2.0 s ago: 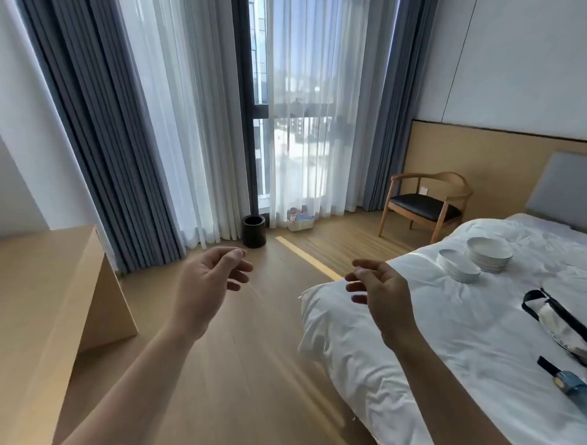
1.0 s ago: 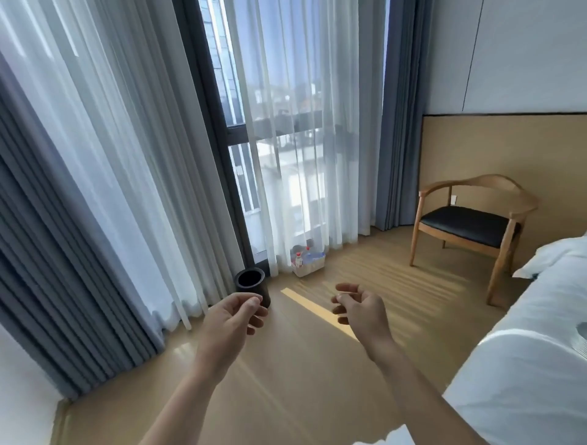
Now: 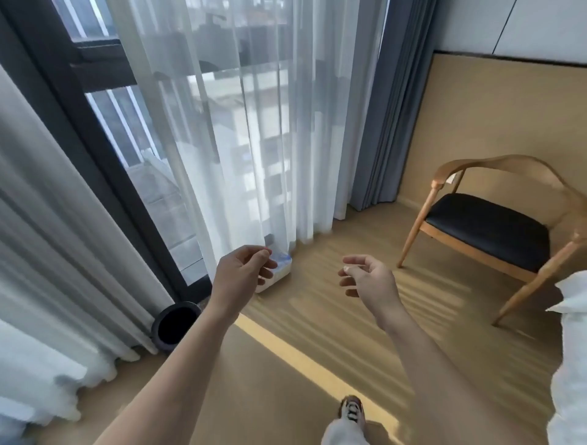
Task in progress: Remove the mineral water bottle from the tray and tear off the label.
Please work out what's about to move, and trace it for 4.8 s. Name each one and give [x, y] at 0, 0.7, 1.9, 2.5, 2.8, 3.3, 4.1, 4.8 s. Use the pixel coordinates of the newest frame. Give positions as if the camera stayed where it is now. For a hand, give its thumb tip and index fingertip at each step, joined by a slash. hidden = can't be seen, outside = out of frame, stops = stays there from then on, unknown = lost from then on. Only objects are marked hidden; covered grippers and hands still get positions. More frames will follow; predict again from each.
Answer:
clear bottle with blue cap: hidden [275, 188] [278, 252] [278, 230] [278, 235] [276, 236] [280, 231] [275, 236]
clear label with blue print: hidden hidden [277, 262] [277, 243] [277, 246] [273, 249] [273, 257] [272, 263]
left hand: [264, 252]/[273, 252] [247, 188]/[252, 187] [272, 251]/[274, 253] [279, 241]/[276, 236] [274, 241]/[275, 242] [270, 243]/[270, 245] [270, 254]/[271, 246] [265, 259]/[267, 260]
right hand: [349, 267]/[342, 261] [291, 181]/[286, 179] [284, 261]/[285, 254] [278, 221]/[275, 222] [271, 224]/[275, 227] [271, 231]/[274, 231] [274, 229]/[277, 228] [268, 239]/[271, 236]

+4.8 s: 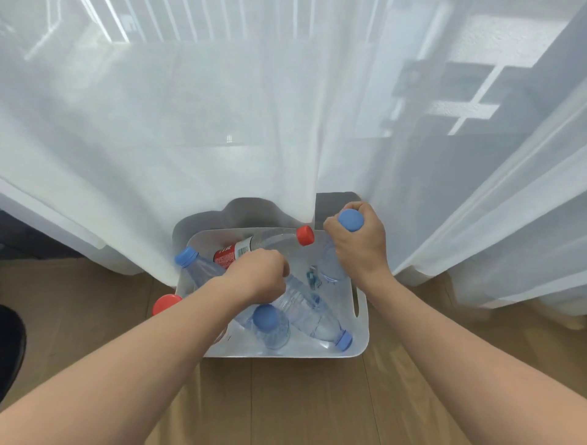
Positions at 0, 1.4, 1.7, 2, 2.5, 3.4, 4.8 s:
clear bottle with blue cap: [337, 254] [320, 276] stops
ribbed bottle with blue logo cap: [312, 314] [300, 307] [319, 311] [331, 328] stops
clear bottle with blue cap: [271, 327] [271, 327] [271, 327] [271, 327] [278, 331] [269, 251] [299, 243]
clear label with blue print: hidden hidden hidden hidden [283, 333] [285, 247] [283, 331]
left hand: [272, 277]/[281, 282] [214, 263]/[232, 266] [241, 257]/[259, 263] [304, 334]/[307, 291] [280, 306]/[289, 285] [268, 239]/[270, 223] [274, 322]/[262, 330]
right hand: [325, 218]/[340, 216] [324, 297]/[339, 306] [329, 274]/[359, 270] [318, 298]/[348, 297] [320, 302]/[342, 302] [299, 188]/[295, 188] [338, 173]/[354, 178]

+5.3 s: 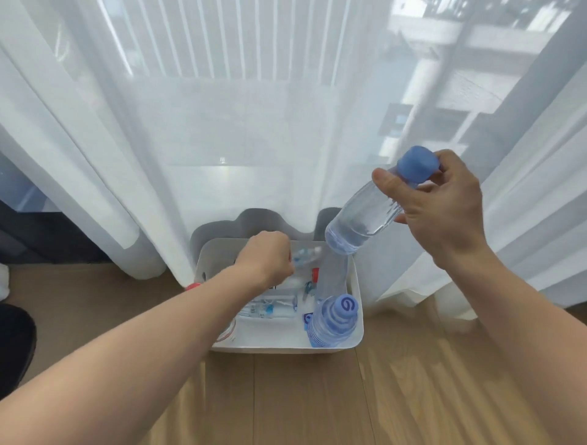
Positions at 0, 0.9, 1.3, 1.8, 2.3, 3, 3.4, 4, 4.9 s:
clear bottle with blue cap: [371, 207] [257, 320] [235, 312] [235, 312] [235, 312] [276, 327] [273, 315] stops
clear bottle with blue cap: [266, 306] [266, 306] [266, 306] [253, 304] [268, 243] [317, 201] [316, 208] [315, 200] [339, 208]
clear label with blue print: [265, 308] [265, 308] [265, 308] [262, 307] [274, 243] [316, 214] [316, 220] [315, 214] [248, 235]
left hand: [280, 261]/[281, 266] [225, 259]/[233, 265] [228, 254]/[233, 259] [209, 254]/[215, 254] [245, 312]/[244, 294] [267, 322]/[281, 313] [278, 193]/[295, 193] [289, 209]/[280, 192] [234, 236]/[237, 232]
right hand: [374, 165]/[404, 168] [274, 325]/[271, 305] [282, 304]/[281, 291] [293, 314]/[287, 300] [296, 249]/[290, 254] [305, 270]/[285, 220] [324, 278]/[284, 234] [325, 273]/[281, 231] [320, 272]/[316, 230]

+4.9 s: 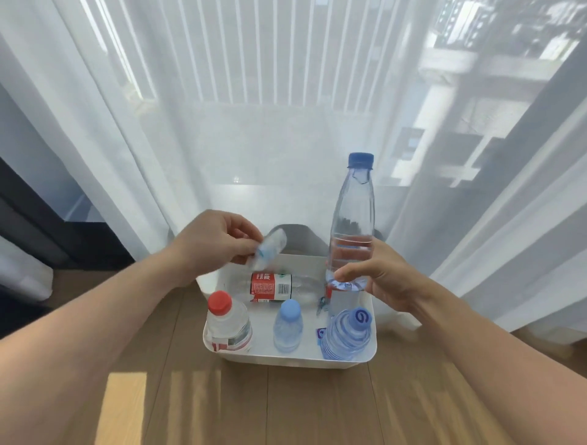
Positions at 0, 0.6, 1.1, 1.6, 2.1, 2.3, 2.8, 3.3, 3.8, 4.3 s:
clear bottle with blue cap: [352, 226] [382, 232] [296, 229] [263, 313] stops
clear bottle with red cap: [281, 287] [281, 287] [281, 287] [281, 287] [290, 292] [288, 293] [281, 279] [316, 204] [320, 204] [332, 218]
red and white label: [271, 286] [271, 286] [271, 286] [271, 286] [279, 292] [278, 293] [265, 279] [299, 224] [308, 226] [319, 240]
left hand: [257, 249]/[260, 245] [320, 253]/[328, 255] [304, 215]/[290, 193] [258, 307]/[261, 293] [271, 302]/[274, 282] [270, 301]/[271, 283] [255, 279]/[255, 271] [312, 263]/[298, 203] [323, 228]/[308, 194] [288, 213]/[292, 224]
right hand: [334, 285]/[331, 246] [364, 301]/[350, 255] [290, 284]/[297, 238] [322, 290]/[311, 272] [312, 312]/[312, 283] [305, 303]/[310, 277] [314, 288]/[314, 280] [350, 151]/[356, 168] [335, 141]/[348, 135] [342, 166]/[356, 157]

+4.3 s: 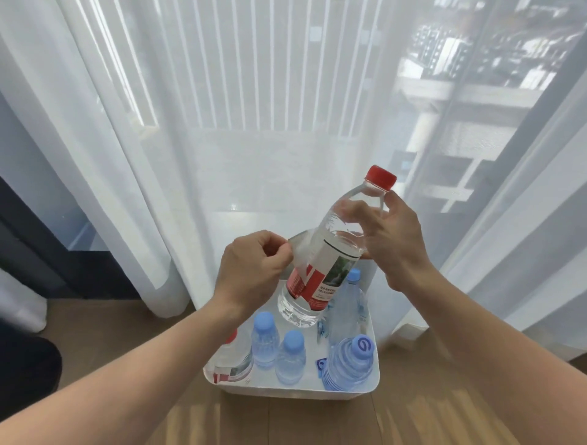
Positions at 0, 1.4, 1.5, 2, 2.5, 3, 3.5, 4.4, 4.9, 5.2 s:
clear bottle with red cap: [333, 250] [301, 255] [291, 251] [280, 248] [252, 229] [260, 261] [245, 295] [245, 289] stops
clear bottle with red cap: [232, 360] [232, 360] [232, 360] [232, 360] [232, 360] [232, 360] [232, 360] [281, 260] [315, 269] [312, 277]
red and white label: [321, 271] [298, 288] [290, 285] [281, 281] [339, 286] [320, 335] stops
red and white label: [232, 372] [232, 372] [232, 372] [232, 372] [232, 372] [232, 372] [232, 372] [277, 272] [310, 268] [274, 259]
left hand: [290, 244]/[295, 255] [309, 258]/[303, 219] [294, 257]/[291, 216] [277, 256]/[280, 219] [263, 226]/[237, 200] [272, 263]/[254, 234] [258, 295]/[246, 271] [256, 200]/[261, 193] [279, 259]/[281, 260] [236, 247]/[238, 249]
right hand: [341, 201]/[353, 193] [336, 186]/[313, 202] [329, 230]/[314, 208] [301, 265]/[286, 234] [347, 266]/[342, 264] [342, 316]/[341, 323] [313, 309]/[303, 304] [283, 230]/[284, 210] [334, 217]/[320, 221] [332, 205]/[310, 214]

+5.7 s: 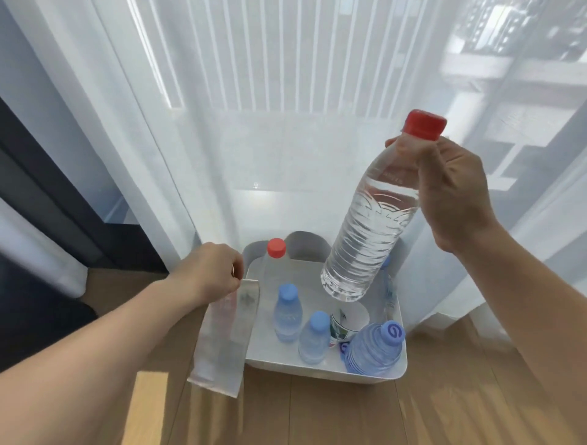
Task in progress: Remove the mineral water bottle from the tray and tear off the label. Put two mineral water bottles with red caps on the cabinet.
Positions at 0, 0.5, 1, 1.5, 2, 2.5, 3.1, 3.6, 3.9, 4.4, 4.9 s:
clear bottle with red cap: [274, 273] [274, 273] [274, 273] [280, 263] hidden hidden hidden hidden hidden hidden hidden
clear bottle with red cap: [380, 211] [359, 222] [323, 276] [322, 279] hidden hidden hidden hidden hidden hidden hidden
red and white label: [226, 336] [261, 331] [266, 344] [266, 344] [266, 344] hidden hidden hidden hidden hidden hidden
left hand: [235, 275]/[240, 280] [239, 342]/[246, 344] [237, 285]/[248, 289] [293, 264]/[282, 250] unknown
right hand: [397, 140]/[377, 155] [359, 172]/[358, 184] [309, 265]/[313, 257] [308, 281]/[315, 261] unknown

